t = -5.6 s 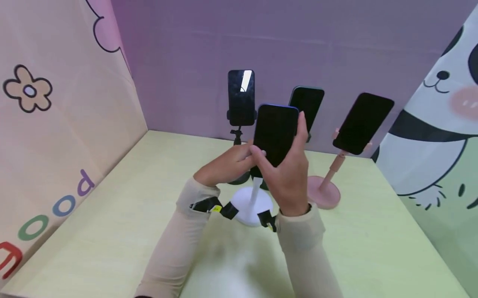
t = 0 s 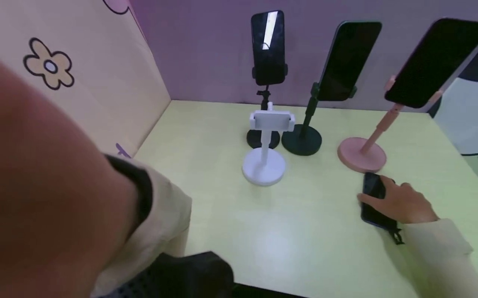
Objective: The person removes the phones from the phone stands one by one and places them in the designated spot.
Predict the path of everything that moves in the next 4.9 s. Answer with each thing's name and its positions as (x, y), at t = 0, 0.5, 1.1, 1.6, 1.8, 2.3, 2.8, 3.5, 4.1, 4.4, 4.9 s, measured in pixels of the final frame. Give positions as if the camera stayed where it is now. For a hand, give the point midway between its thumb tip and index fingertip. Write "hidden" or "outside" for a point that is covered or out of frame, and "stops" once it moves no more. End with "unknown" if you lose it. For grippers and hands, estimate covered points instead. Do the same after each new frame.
white phone stand: (265, 149) (265, 149) (264, 149) (240, 140) (231, 135) (221, 116) (221, 106) (220, 101) stops
black smartphone: (268, 48) (268, 48) (268, 48) (268, 48) (268, 48) (268, 48) (268, 48) (268, 48) (269, 49) (269, 51) (273, 67)
black phone stand: (264, 103) (264, 103) (264, 103) (264, 103) (264, 103) (264, 103) (264, 103) (264, 103) (265, 108) (265, 111) (269, 129)

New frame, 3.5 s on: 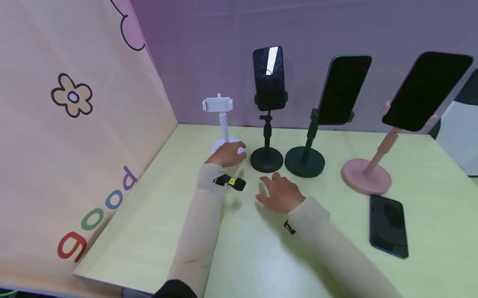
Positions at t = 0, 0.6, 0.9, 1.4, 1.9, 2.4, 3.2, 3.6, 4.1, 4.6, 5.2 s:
black smartphone: (270, 78) (270, 78) (270, 80) (274, 95) (287, 107) (288, 110) (292, 112) (293, 113) (294, 112) (294, 110) (298, 115)
black phone stand: (267, 132) (267, 133) (267, 135) (271, 152) (279, 168) (286, 171) (284, 174) (284, 174) (287, 173) (283, 171) (283, 177)
left hand: (247, 148) (266, 120) (270, 127) (276, 149) (285, 169) (275, 137) (282, 131) (280, 135) (283, 132) (275, 139) (277, 145)
right hand: (259, 188) (264, 181) (264, 182) (279, 159) (302, 123) (304, 123) (308, 130) (308, 133) (302, 114) (294, 106) (297, 107)

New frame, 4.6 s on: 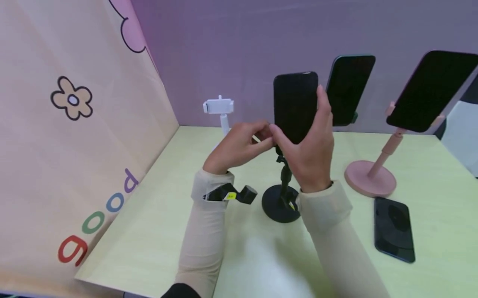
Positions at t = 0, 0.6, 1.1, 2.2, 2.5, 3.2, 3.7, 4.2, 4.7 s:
black smartphone: (296, 112) (300, 117) (301, 118) (306, 124) (303, 127) (338, 154) (344, 204) (348, 222) (351, 225)
left hand: (276, 141) (279, 147) (274, 147) (280, 149) stops
right hand: (296, 108) (299, 109) (300, 110) (305, 114) (303, 117) (337, 139) (335, 182) (337, 207) (339, 206)

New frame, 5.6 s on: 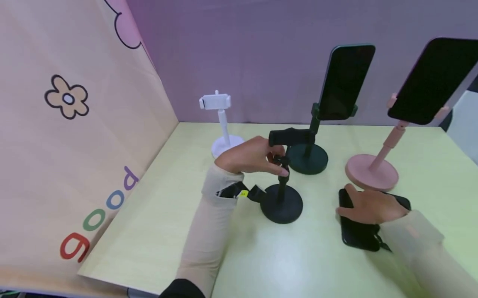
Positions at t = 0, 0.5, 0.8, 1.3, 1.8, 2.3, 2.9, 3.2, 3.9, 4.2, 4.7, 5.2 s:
black phone stand: (284, 175) (286, 160) (285, 142) (279, 131) (276, 126) (273, 125) stops
teal-edged smartphone: (346, 83) (346, 83) (346, 83) (346, 83) (346, 83) (346, 83) (346, 83) (346, 83) (343, 83) (336, 86) (320, 91) (316, 99)
dark green phone stand: (313, 130) (313, 130) (313, 130) (313, 130) (313, 130) (313, 130) (313, 130) (313, 130) (313, 133) (311, 134) (304, 138) (298, 146)
left hand: (286, 171) (281, 155) (272, 135) (269, 122) (267, 118) (265, 114) (262, 114) (274, 112) (319, 104) (311, 101) (304, 106) (295, 122)
right hand: (344, 203) (345, 203) (344, 203) (344, 202) (344, 202) (343, 201) (340, 179) (359, 119) (349, 102) (344, 104) (330, 110) (325, 124)

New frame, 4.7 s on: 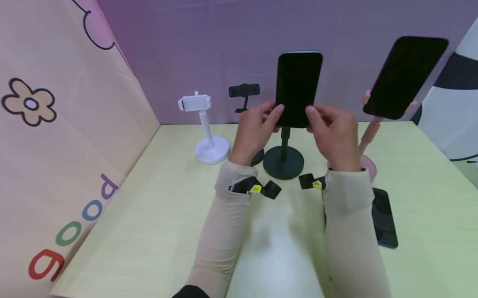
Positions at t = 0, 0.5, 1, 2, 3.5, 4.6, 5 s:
teal-edged smartphone: (297, 89) (294, 97) (289, 102) (295, 123) (291, 122) (300, 126) (300, 132)
dark green phone stand: (285, 137) (280, 145) (276, 155) (275, 176) (274, 177) (271, 174) (270, 173)
left hand: (284, 105) (275, 121) (270, 130) (279, 151) (267, 163) (261, 161) (263, 161)
right hand: (309, 108) (304, 122) (305, 130) (296, 119) (282, 101) (293, 103) (291, 109)

